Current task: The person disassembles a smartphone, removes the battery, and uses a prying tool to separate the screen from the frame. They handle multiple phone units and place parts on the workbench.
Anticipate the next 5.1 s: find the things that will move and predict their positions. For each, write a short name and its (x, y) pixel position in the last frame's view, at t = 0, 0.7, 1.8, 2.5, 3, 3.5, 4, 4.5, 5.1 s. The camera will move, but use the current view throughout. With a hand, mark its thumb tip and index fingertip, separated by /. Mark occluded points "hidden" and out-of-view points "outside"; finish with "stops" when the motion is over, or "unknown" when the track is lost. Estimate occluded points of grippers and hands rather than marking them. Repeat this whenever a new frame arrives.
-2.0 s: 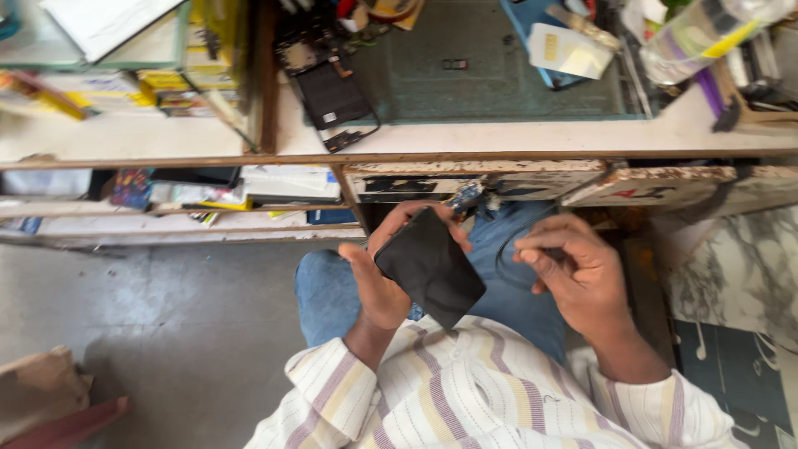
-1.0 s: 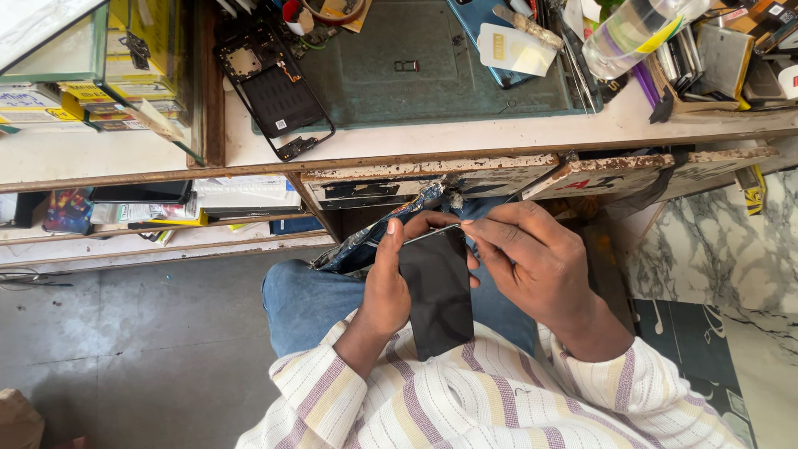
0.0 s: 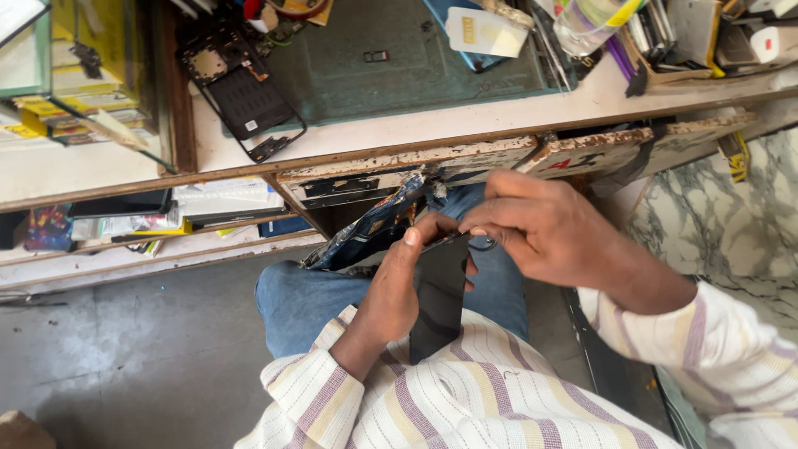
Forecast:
smartphone body frame: (436, 296) (403, 281) (402, 270) (390, 267) (390, 277) (397, 276) (400, 276) (408, 280) (415, 281)
phone screen panel with silver back: (439, 298) (406, 285) (409, 269) (392, 270) (393, 281) (400, 281) (403, 281) (412, 284) (417, 286)
thin metal-tipped tool on black cord: (471, 237) (435, 237) (441, 250) (443, 250) (421, 250) (409, 230) (412, 231) (422, 235) (429, 238)
left hand: (407, 221)/(467, 238) (332, 226)/(413, 233) (361, 212)/(410, 201) (318, 224)/(394, 206) (320, 240)/(385, 224) (335, 244)/(392, 222) (356, 258)/(401, 240) (363, 259)/(409, 250) (369, 243)/(420, 253)
right hand: (487, 228)/(468, 223) (447, 243)/(443, 234) (449, 253)/(441, 246) (447, 258)/(443, 238) (424, 257)/(419, 245) (415, 237)/(414, 226) (424, 243)/(426, 232) (431, 242)/(428, 239) (446, 244)/(440, 234)

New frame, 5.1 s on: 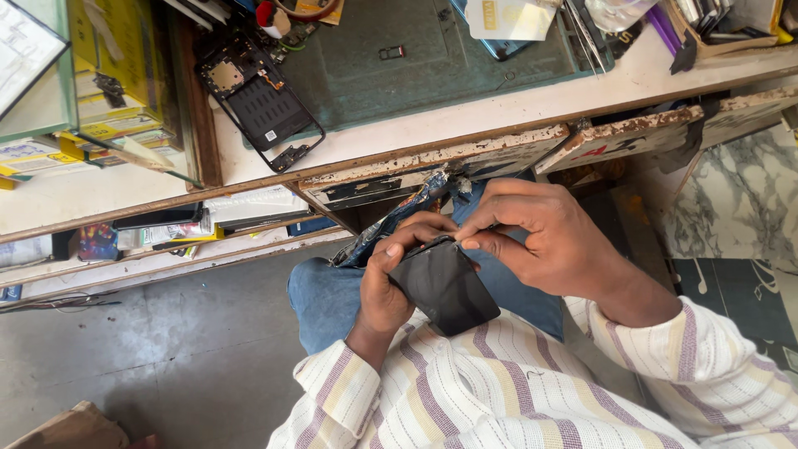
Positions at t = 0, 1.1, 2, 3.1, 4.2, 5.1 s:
smartphone body frame: (441, 282) (442, 294) (440, 287) (418, 288) (413, 296) (430, 296)
phone screen panel with silver back: (444, 287) (444, 299) (439, 291) (417, 293) (410, 301) (427, 300)
tape-wrapped prying blade: hidden hidden outside (534, 11) (488, 281) (507, 264)
thin metal-tipped tool on black cord: (454, 238) (458, 262) (618, 216) hidden hidden hidden
left hand: (393, 245)/(446, 252) (433, 268)/(448, 270) (425, 249)/(445, 258) (395, 251)/(414, 255) (381, 269)/(395, 274) (416, 257)/(431, 258)
right hand: (472, 244)/(465, 234) (475, 263)/(466, 257) (612, 192)/(616, 184) outside (452, 295)/(448, 276) (459, 272)/(459, 293)

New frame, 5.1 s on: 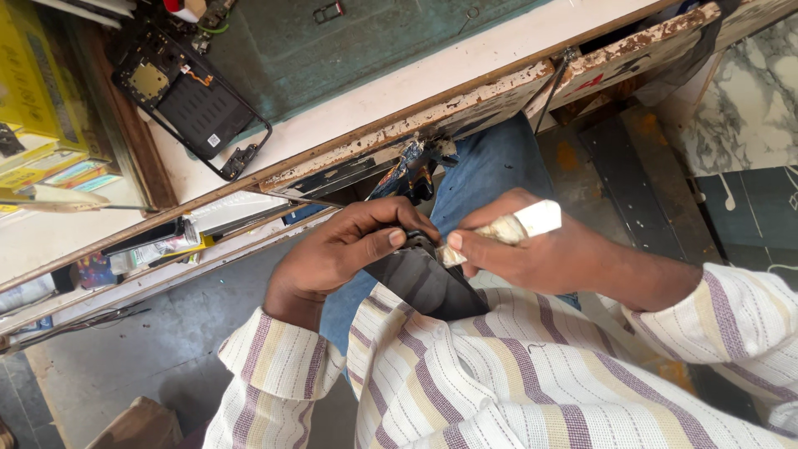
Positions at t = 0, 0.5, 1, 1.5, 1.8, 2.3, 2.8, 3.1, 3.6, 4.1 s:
smartphone body frame: (425, 277) (427, 270) (422, 266) (423, 270) (408, 261) (421, 197) (467, 229) (458, 228) (448, 257) (454, 259)
phone screen panel with silver back: (423, 282) (423, 275) (418, 271) (418, 276) (404, 266) (427, 213) (478, 233) (469, 231) (469, 255) (473, 260)
tape-wrapped prying blade: (503, 231) (521, 267) (513, 247) (520, 271) (539, 252) (544, 216) (553, 160) (524, 182) (515, 217) (517, 204)
left hand: (404, 239)/(422, 237) (400, 229)/(423, 236) (392, 222)/(411, 227) (388, 225)/(410, 225) (354, 219)/(378, 216) (361, 242)/(373, 218) (424, 323)/(432, 304) (451, 322)/(399, 153) (475, 294)/(440, 176) (480, 293)/(455, 173)
right hand: (453, 246)/(458, 267) (484, 281)/(493, 278) (470, 262)/(484, 283) (479, 291)/(483, 306) (505, 259)/(488, 263) (510, 179)/(473, 199) (517, 186)/(487, 126) (467, 258)/(464, 145) (483, 295)/(447, 189) (487, 295)/(466, 196)

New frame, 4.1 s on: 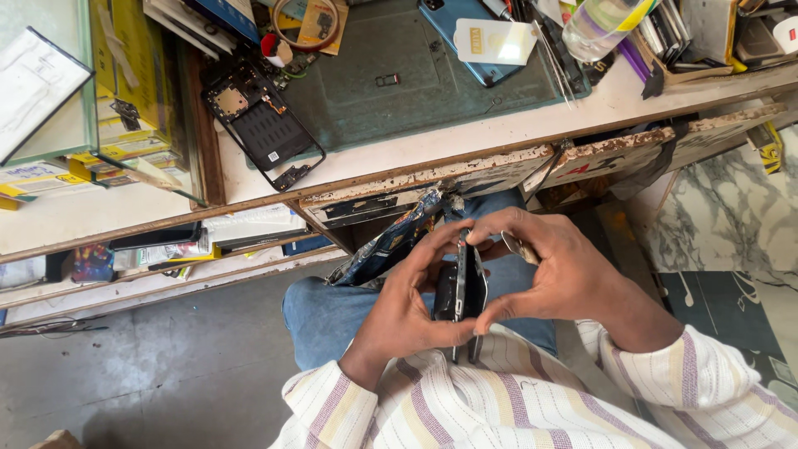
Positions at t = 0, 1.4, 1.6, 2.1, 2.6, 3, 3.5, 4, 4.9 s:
smartphone body frame: (458, 294) (440, 304) (444, 309) (465, 337) (416, 294) (425, 299) (418, 307) (415, 300) (412, 298)
phone screen panel with silver back: (475, 297) (445, 318) (452, 321) (478, 352) (425, 303) (431, 312) (426, 314) (422, 305) (420, 310)
tape-wrapped prying blade: (521, 248) (497, 272) (499, 275) (511, 312) (482, 251) (478, 260) (477, 262) (467, 289) (453, 329)
left hand: (478, 329)/(465, 221) (447, 332)/(469, 255) (457, 338)/(480, 265) (471, 385)/(498, 300) (398, 290)/(457, 261) (414, 320)/(463, 273) (404, 287)/(460, 271) (389, 257)/(445, 271) (377, 258)/(421, 258)
right hand: (485, 330)/(476, 238) (509, 276)/(509, 260) (517, 276)/(515, 264) (527, 323)/(533, 308) (489, 260)/(492, 246) (488, 266)/(488, 252) (486, 270)/(486, 259) (463, 267)/(476, 294) (448, 325)/(465, 350)

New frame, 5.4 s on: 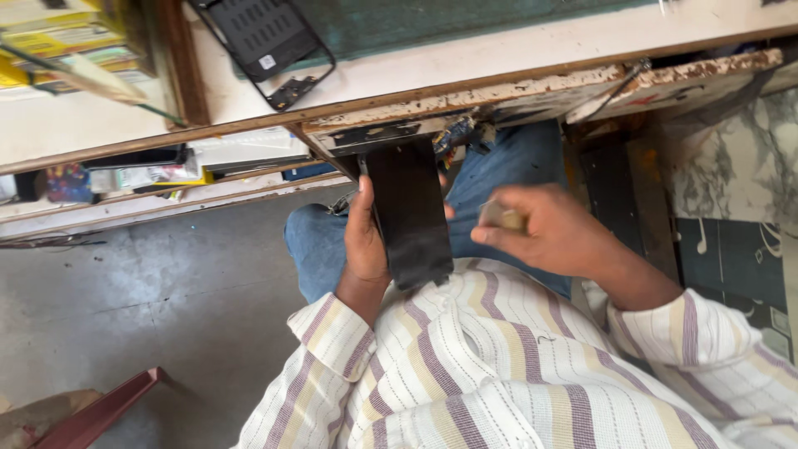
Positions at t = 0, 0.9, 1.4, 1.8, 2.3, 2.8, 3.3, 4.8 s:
smartphone body frame: (405, 215) (398, 177) (390, 178) (363, 178) (385, 191) (418, 192) (344, 189) (343, 237)
phone screen panel with silver back: (409, 212) (523, 179) (548, 182) (590, 162) (590, 177) (569, 188) (608, 147) outside
tape-wrapped prying blade: (501, 218) (537, 226) (547, 235) (578, 219) hidden hidden hidden hidden
left hand: (360, 175)/(425, 158) (358, 185)/(364, 113) (336, 191)/(369, 120) (301, 191)/(332, 120) (350, 217)/(356, 122) (388, 196)/(398, 119) (272, 198)/(331, 131) (275, 214)/(332, 177)
right hand: (469, 235)/(481, 226) (479, 251)/(493, 161) (499, 254)/(517, 161) (525, 234)/(551, 140) (514, 259)/(537, 159) (491, 260)/(521, 158) (544, 230)/(549, 132) outside

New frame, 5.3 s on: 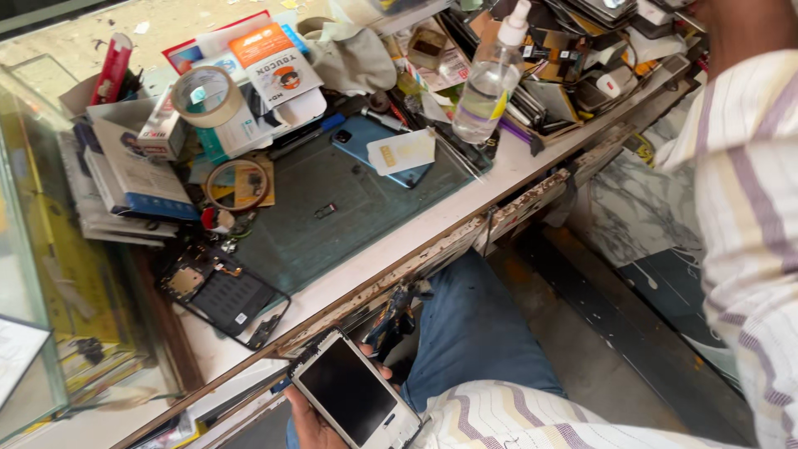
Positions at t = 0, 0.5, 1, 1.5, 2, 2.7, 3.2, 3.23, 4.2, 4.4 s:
smartphone body frame: (353, 392) (354, 393) (353, 395) (355, 393) (364, 393) (410, 358) stops
phone screen panel with silver back: (395, 64) (613, 6) (610, 5) (613, 6) (619, 54) (504, 348) stops
tape-wrapped prying blade: hidden hidden hidden hidden (657, 118) (554, 296) (567, 308) (567, 309) (572, 311) (570, 303)
left hand: (282, 392)/(337, 340) (283, 390)/(338, 338) (284, 391)/(335, 336) (285, 390)/(336, 336) (302, 389)/(345, 338) (432, 344)/(410, 317) (437, 346)/(403, 307) (437, 346)/(404, 308) (439, 347)/(408, 313) (435, 344)/(412, 317)

